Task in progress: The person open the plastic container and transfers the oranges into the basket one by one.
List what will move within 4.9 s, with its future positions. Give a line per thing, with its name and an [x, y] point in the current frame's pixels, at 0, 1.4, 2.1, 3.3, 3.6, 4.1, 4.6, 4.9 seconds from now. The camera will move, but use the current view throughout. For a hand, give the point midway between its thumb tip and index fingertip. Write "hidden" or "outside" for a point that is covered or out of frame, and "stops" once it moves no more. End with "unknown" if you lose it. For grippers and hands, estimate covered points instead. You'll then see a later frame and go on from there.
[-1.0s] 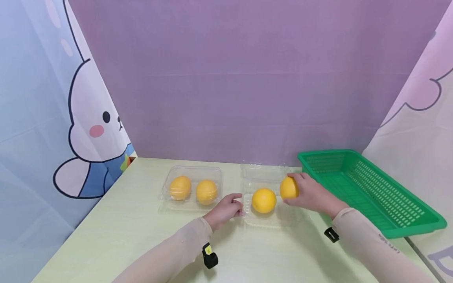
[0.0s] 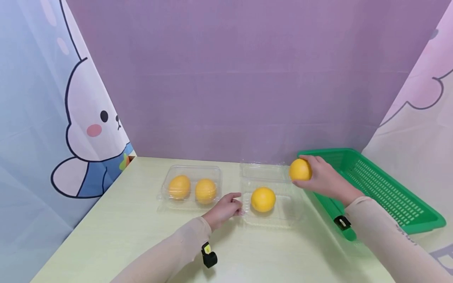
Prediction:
orange: [300, 171] [327, 160] [326, 164] [326, 176] [326, 178] stops
right hand: [296, 170] [324, 156] [323, 160] [323, 173] [321, 175] [322, 175] [322, 170] [321, 168]

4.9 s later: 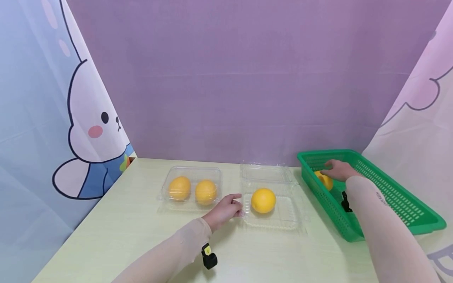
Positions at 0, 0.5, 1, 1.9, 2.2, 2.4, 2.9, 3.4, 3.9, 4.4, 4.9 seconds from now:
right hand: [321, 169] [318, 165] [314, 160] [304, 161] [299, 164] [295, 166] [283, 174] [273, 183] [266, 191] [261, 196] [258, 199]

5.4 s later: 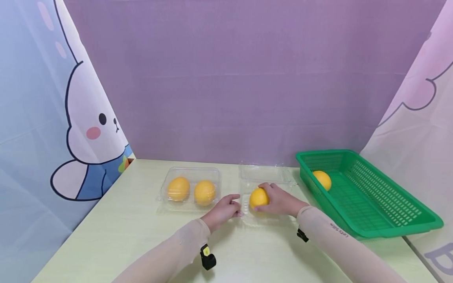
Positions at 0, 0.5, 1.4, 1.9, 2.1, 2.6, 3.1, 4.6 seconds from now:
orange: [259, 200] [259, 200] [262, 195] [264, 192] [266, 188] [269, 185] [276, 176] [305, 160]
right hand: [255, 199] [255, 199] [258, 194] [260, 191] [262, 188] [266, 184] [272, 176] [302, 159]

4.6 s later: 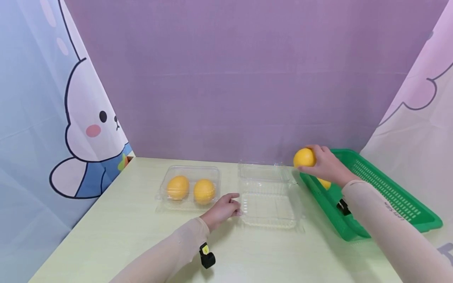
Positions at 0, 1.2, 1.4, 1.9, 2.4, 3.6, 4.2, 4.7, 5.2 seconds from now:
orange: [304, 160] [331, 165] [335, 167] [339, 171] [343, 179] [341, 186] [339, 183] stops
right hand: [302, 158] [331, 162] [334, 164] [339, 167] [343, 175] [341, 184] [340, 183] stops

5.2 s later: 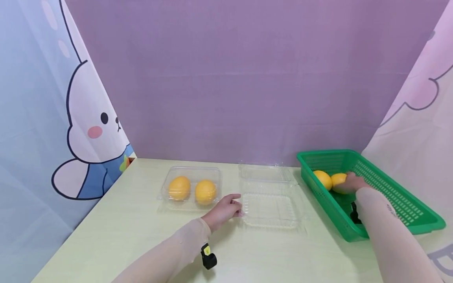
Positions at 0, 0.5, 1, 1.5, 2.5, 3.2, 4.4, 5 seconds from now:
left hand: [240, 201] [240, 201] [239, 201] [239, 200] [238, 198] [227, 191] [172, 175] [160, 182]
right hand: [342, 181] [339, 171] [334, 164] [326, 156] [303, 153] [288, 159] [256, 177] [234, 186]

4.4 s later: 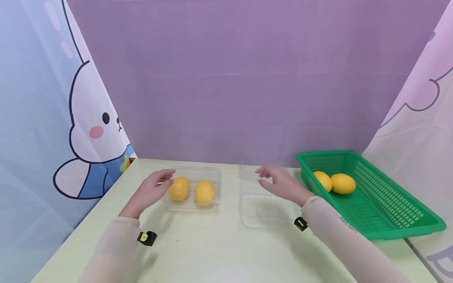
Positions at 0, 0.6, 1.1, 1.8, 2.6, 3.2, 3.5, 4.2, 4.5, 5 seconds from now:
left hand: [173, 175] [160, 182] [162, 183] unknown
right hand: [256, 177] [234, 186] [224, 194] [219, 201] [216, 201] stops

